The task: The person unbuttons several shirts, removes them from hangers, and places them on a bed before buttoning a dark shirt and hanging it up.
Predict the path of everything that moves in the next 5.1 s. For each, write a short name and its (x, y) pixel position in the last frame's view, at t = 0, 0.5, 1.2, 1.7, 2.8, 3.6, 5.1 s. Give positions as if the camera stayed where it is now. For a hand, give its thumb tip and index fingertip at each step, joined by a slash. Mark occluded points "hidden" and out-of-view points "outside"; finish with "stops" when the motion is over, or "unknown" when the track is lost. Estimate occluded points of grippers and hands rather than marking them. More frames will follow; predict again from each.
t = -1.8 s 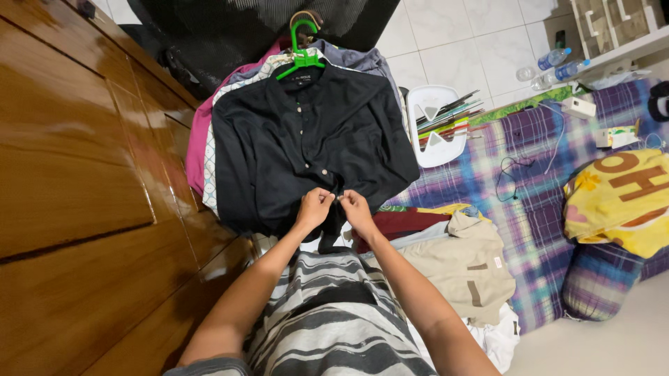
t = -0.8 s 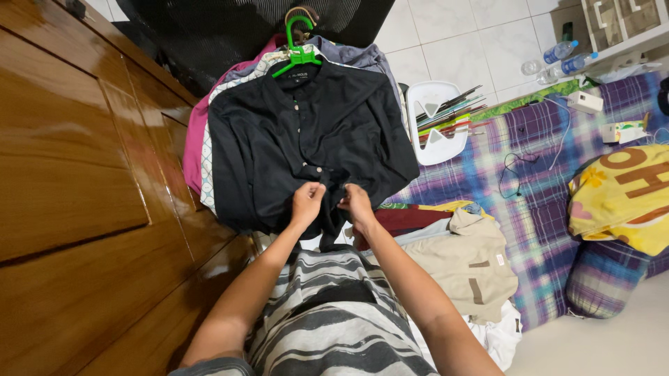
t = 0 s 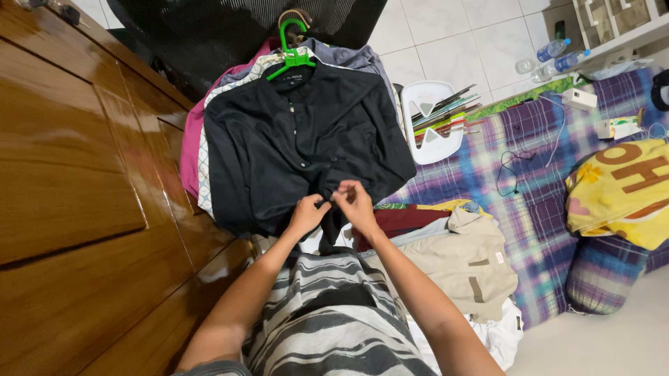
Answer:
black button-up shirt: (305, 146) (306, 145) (309, 147) (313, 147) (312, 147) (320, 137) (289, 93)
green plastic hanger: (293, 62) (293, 62) (293, 62) (293, 62) (293, 62) (293, 62) outside
left hand: (329, 205)/(322, 204) (328, 203)/(327, 204) (331, 200)/(325, 200) (328, 199)/(325, 195) (323, 201)/(320, 197) (313, 192)/(312, 188) (236, 48)/(211, 25)
right hand: (336, 194)/(342, 186) (333, 208)/(334, 201) (335, 199)/(341, 200) (336, 199)/(334, 201) (352, 189)/(350, 192) (337, 213)/(340, 213) (271, 54)/(265, 42)

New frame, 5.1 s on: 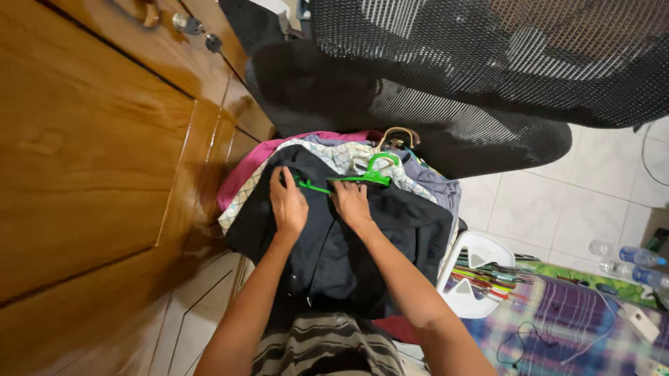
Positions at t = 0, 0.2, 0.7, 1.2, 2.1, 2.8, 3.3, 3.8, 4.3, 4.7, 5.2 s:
black button-up shirt: (337, 232) (335, 231) (344, 242) (363, 276) (363, 276) (363, 276) (363, 276) (363, 276) (363, 276) (363, 276) (379, 285)
green plastic hanger: (361, 181) (352, 178) (333, 236) (347, 338) outside outside outside (556, 338) (532, 322) (542, 339) hidden
left hand: (299, 189)/(283, 166) (284, 181)/(280, 156) (305, 206)/(310, 198) (337, 257)/(357, 231) (455, 348)/(455, 321) (491, 363)/(495, 348) (469, 345)/(478, 325) (470, 357)/(482, 341) (470, 362)/(478, 346) (484, 361)/(492, 354) (428, 295)/(433, 286)
right hand: (333, 196)/(332, 181) (335, 210)/(328, 205) (322, 272)/(306, 265) (331, 347)/(322, 335) outside outside (538, 365)/(535, 347) (526, 339)/(522, 322) (520, 318)/(523, 317) (523, 339)/(530, 341) (464, 296)/(478, 283)

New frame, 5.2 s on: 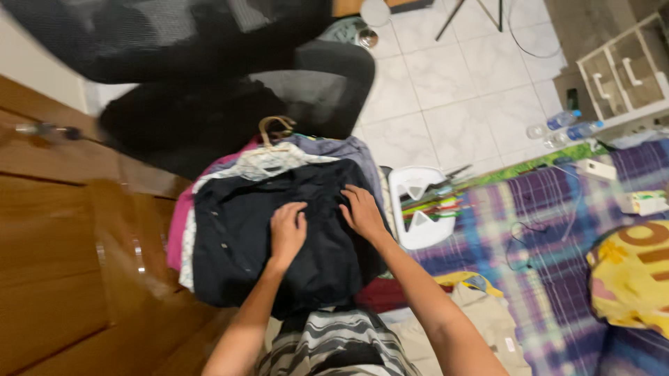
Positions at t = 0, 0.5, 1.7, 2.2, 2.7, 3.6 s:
black button-up shirt: (293, 235) (299, 232) (370, 261) (454, 327) outside outside
left hand: (304, 215)/(306, 207) (235, 207)/(222, 179) (380, 261)/(388, 257) (474, 328)/(503, 305) outside outside
right hand: (341, 207)/(344, 190) (308, 188)/(302, 167) (416, 303)/(422, 292) outside outside outside

